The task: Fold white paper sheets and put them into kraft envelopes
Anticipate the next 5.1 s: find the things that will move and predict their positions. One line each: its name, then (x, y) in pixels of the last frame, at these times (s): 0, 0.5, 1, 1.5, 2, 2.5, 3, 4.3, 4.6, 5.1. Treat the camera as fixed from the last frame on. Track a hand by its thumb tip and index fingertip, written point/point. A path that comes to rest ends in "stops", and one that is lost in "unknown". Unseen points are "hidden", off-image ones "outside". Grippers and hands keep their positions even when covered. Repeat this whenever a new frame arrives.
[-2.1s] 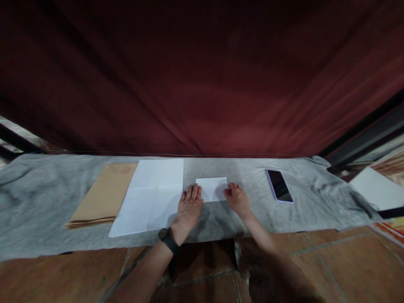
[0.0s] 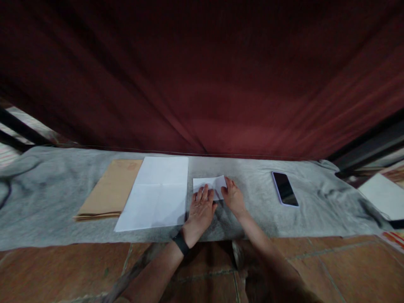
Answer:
folded white paper: (209, 188) (209, 186) (209, 188) (209, 187) (210, 187) (219, 179) (212, 181) (211, 189) stops
left hand: (214, 204)/(213, 192) (206, 198)/(209, 188) (197, 198)/(202, 186) (206, 205)/(212, 194) (208, 205)/(212, 194) (219, 191)/(216, 179) (206, 183)/(205, 180) (206, 210)/(214, 196) (206, 208)/(212, 196) (202, 202)/(201, 190)
right hand: (225, 189)/(225, 178) (217, 192)/(214, 182) (218, 196)/(223, 183) (223, 193)/(225, 183) (227, 190)/(225, 191) (233, 182)/(230, 183) (219, 195)/(217, 181) (226, 193)/(224, 185) (223, 192)/(221, 186) (210, 201)/(209, 189)

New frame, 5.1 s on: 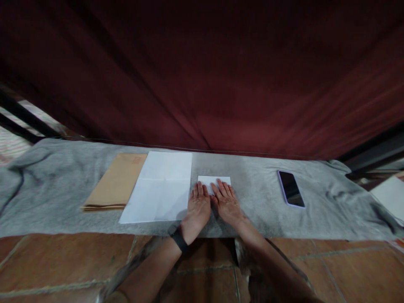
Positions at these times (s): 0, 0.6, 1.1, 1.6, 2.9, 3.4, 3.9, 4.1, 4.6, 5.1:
right hand: (213, 197)/(212, 185) (213, 198)/(212, 185) (217, 197)/(215, 185) (227, 195)/(228, 183) (218, 196)/(210, 189) (204, 195)/(198, 189) (202, 193)/(197, 186) (206, 204)/(200, 194) (229, 215)/(224, 199) (214, 217)/(210, 201)

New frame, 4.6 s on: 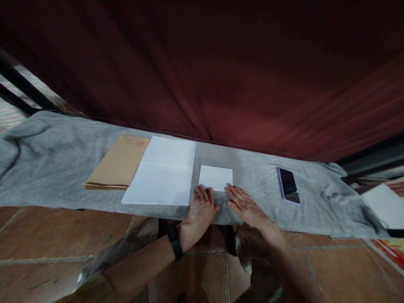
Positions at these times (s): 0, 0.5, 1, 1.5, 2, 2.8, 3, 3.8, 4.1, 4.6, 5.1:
folded white paper: (216, 178) (216, 178) (216, 178) (216, 178) (215, 178) (215, 177) (216, 177) (218, 175) (222, 184) (217, 186) (218, 186)
left hand: (214, 206)/(208, 189) (210, 203)/(210, 189) (214, 204)/(208, 189) (206, 199)/(212, 189) (210, 201)/(206, 193) (204, 197)/(204, 191) (201, 195)/(206, 188) (208, 183)/(211, 183) (210, 171)/(210, 173) (206, 175)/(207, 173) (223, 199)/(215, 183)
right hand: (228, 205)/(225, 190) (215, 205)/(211, 190) (228, 201)/(221, 192) (215, 199)/(210, 186) (227, 199)/(221, 188) (217, 195)/(212, 183) (219, 195)/(212, 183) (232, 181)/(227, 181) (240, 170)/(237, 174) (234, 176)/(232, 177) (235, 176)/(232, 178)

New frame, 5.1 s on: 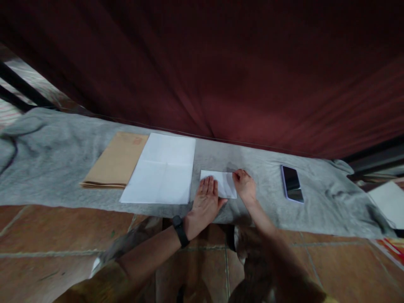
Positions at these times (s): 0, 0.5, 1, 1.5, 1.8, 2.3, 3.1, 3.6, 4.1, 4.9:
kraft envelope: (117, 158) (117, 158) (117, 158) (117, 158) (117, 158) (117, 158) (118, 158) (117, 153) (89, 126) (191, 157)
left hand: (224, 197)/(216, 181) (226, 207)/(216, 185) (229, 214)/(219, 191) (230, 215)/(218, 189) (228, 215)/(217, 189) (218, 219)/(206, 191) (118, 169)/(99, 167) (102, 163)/(88, 162) (82, 138)/(81, 148) (201, 172)/(196, 166)
right hand: (236, 174)/(233, 176) (211, 186)/(204, 182) (208, 183)/(201, 178) (213, 186)/(208, 177) (222, 189)/(220, 175) (230, 191)/(231, 175) (221, 197)/(219, 182) unknown

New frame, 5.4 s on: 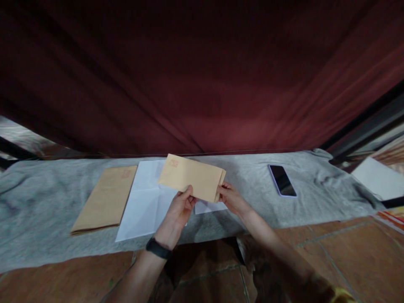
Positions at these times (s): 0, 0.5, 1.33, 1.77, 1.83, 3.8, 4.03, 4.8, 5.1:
kraft envelope: (193, 178) (199, 176) (192, 193) (191, 194) (192, 194) (196, 204) (196, 205) (193, 202) (179, 198)
left hand: (194, 188)/(190, 184) (213, 203)/(210, 210) (203, 208)/(204, 178) (200, 206)/(204, 179) (201, 206)/(204, 179) (194, 216)/(203, 186) (194, 217)/(204, 189) (192, 214)/(201, 186) (180, 211)/(184, 180)
right hand: (213, 188)/(211, 187) (221, 179)/(219, 179) (215, 189)/(215, 188) (230, 177)/(226, 176) (228, 179)/(224, 179) unknown

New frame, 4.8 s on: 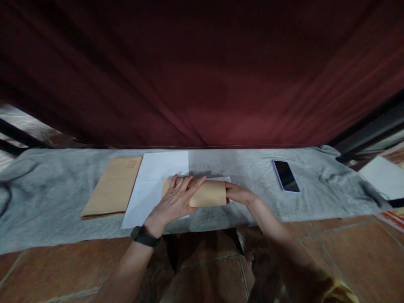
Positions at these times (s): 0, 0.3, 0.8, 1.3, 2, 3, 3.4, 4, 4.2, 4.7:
folded white paper: (216, 179) (216, 179) (216, 190) (223, 181) (225, 184) (224, 182) (226, 182) (223, 181) stops
kraft envelope: (196, 193) (182, 189) (172, 189) (172, 190) (178, 192) (181, 194) (182, 194) (182, 189) (183, 187) (191, 186)
left hand: (195, 205)/(204, 178) (183, 201)/(188, 172) (172, 203)/(174, 172) (172, 204)/(174, 174) (178, 207)/(183, 175) (181, 209)/(185, 176) (181, 210)/(186, 177) (183, 205)/(186, 173) (185, 202)/(187, 170) (190, 201)/(193, 170)
right hand: (212, 194)/(209, 191) (226, 176)/(223, 176) (224, 188)/(230, 181) (233, 176)/(235, 177) (234, 175)/(234, 178) (230, 174)/(228, 173) (233, 184)/(231, 176) (228, 182)/(227, 181) (230, 179)/(230, 182) (218, 184)/(217, 191)

